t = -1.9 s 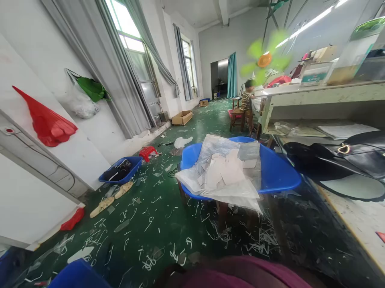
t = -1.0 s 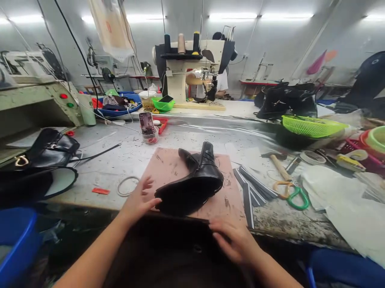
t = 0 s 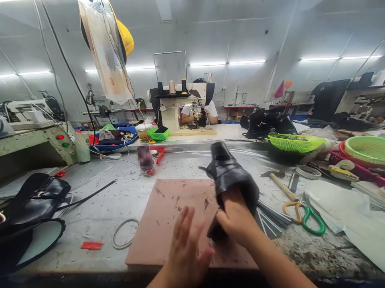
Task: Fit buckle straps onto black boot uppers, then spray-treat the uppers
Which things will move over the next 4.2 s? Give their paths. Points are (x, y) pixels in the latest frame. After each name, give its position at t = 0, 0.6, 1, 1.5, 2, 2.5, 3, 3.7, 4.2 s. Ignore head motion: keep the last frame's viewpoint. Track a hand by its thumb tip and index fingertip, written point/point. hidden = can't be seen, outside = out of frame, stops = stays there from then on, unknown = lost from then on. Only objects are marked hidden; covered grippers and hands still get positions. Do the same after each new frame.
black boot upper with gold buckle: (232, 182) (163, 203) (166, 202) (165, 202) (164, 203) (165, 202) (167, 200) stops
left hand: (209, 250)/(204, 221) (161, 221)/(164, 212) (164, 226)/(173, 220) (170, 220)/(173, 212) (164, 226)/(175, 215) (181, 238)/(179, 226) (188, 228)/(187, 226) stops
right hand: (218, 210)/(212, 191) (173, 223)/(161, 215) (180, 230)/(169, 225) (180, 216)/(176, 218) (186, 224)/(175, 223) (207, 222)/(195, 222) (196, 227)/(192, 228) (193, 223)/(193, 227) (195, 225)/(194, 228)

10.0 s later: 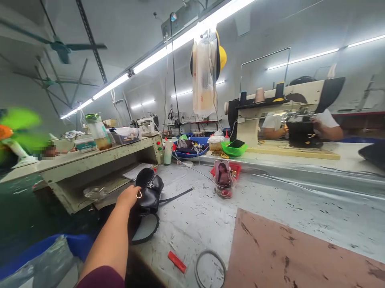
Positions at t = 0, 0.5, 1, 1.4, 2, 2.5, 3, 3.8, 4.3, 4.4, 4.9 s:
black boot upper with gold buckle: (147, 190) (157, 171) (294, 227) outside outside outside outside outside outside outside outside
left hand: (137, 193)/(142, 190) (157, 179)/(154, 172) (266, 228)/(224, 181) outside outside unknown

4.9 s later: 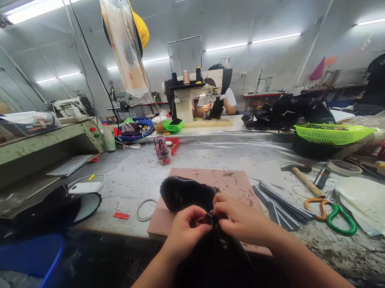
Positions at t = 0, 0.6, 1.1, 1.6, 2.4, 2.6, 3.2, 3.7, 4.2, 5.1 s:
black boot upper with gold buckle: (197, 200) (202, 205) (207, 211) (206, 209) (205, 211) stops
left hand: (212, 227)/(208, 221) (217, 233)/(220, 229) (215, 234)/(218, 230) (220, 236)/(220, 234) (219, 241)/(220, 239) (219, 240)/(221, 242) (220, 250)/(220, 240) (220, 245)/(218, 240) (218, 234)/(217, 239) (216, 227)/(215, 232)
right hand: (222, 223)/(221, 227) (241, 235)/(233, 233) (232, 252)/(224, 257) (230, 237)/(230, 242) (230, 242)/(222, 240) (224, 233)/(227, 243) (225, 239)/(219, 230) (222, 235)/(225, 235) (221, 244)/(227, 243) (227, 245)/(218, 236)

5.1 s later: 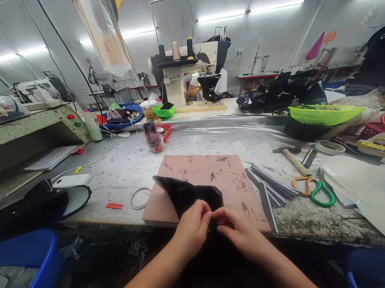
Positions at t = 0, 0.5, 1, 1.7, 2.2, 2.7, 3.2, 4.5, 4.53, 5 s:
black boot upper with gold buckle: (196, 198) (194, 197) (194, 197) (194, 197) (194, 197) (199, 195) (199, 197) (140, 178) (135, 181) (117, 169)
black boot upper with gold buckle: (43, 205) (43, 205) (43, 205) (43, 205) (43, 205) (43, 205) (43, 205) outside outside (71, 222)
left hand: (208, 212)/(208, 216) (212, 212)/(210, 217) (209, 210)/(209, 215) (207, 207)/(206, 213) (204, 204)/(203, 211) (203, 204)/(203, 209) (202, 200)/(200, 206) unknown
right hand: (220, 227)/(211, 220) (209, 224)/(215, 222) (211, 216)/(214, 222) (207, 222)/(213, 227) (209, 224)/(215, 233) (204, 228)/(214, 230) (208, 224)/(217, 233) (136, 163)/(131, 155) (134, 167)/(129, 157) (174, 198)/(152, 197)

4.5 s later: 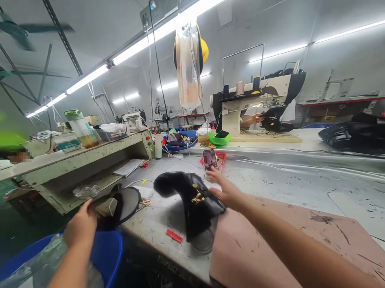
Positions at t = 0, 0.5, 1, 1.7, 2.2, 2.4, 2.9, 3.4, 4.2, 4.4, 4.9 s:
black boot upper with gold buckle: (192, 202) (179, 184) stops
black boot upper with gold buckle: (113, 208) (245, 275) outside hidden hidden hidden hidden hidden hidden outside outside
left hand: (90, 203)/(89, 200) (191, 259)/(200, 238) unknown
right hand: (211, 191)/(204, 179) (308, 270)/(245, 243) outside/(350, 266) outside outside outside outside outside outside outside outside

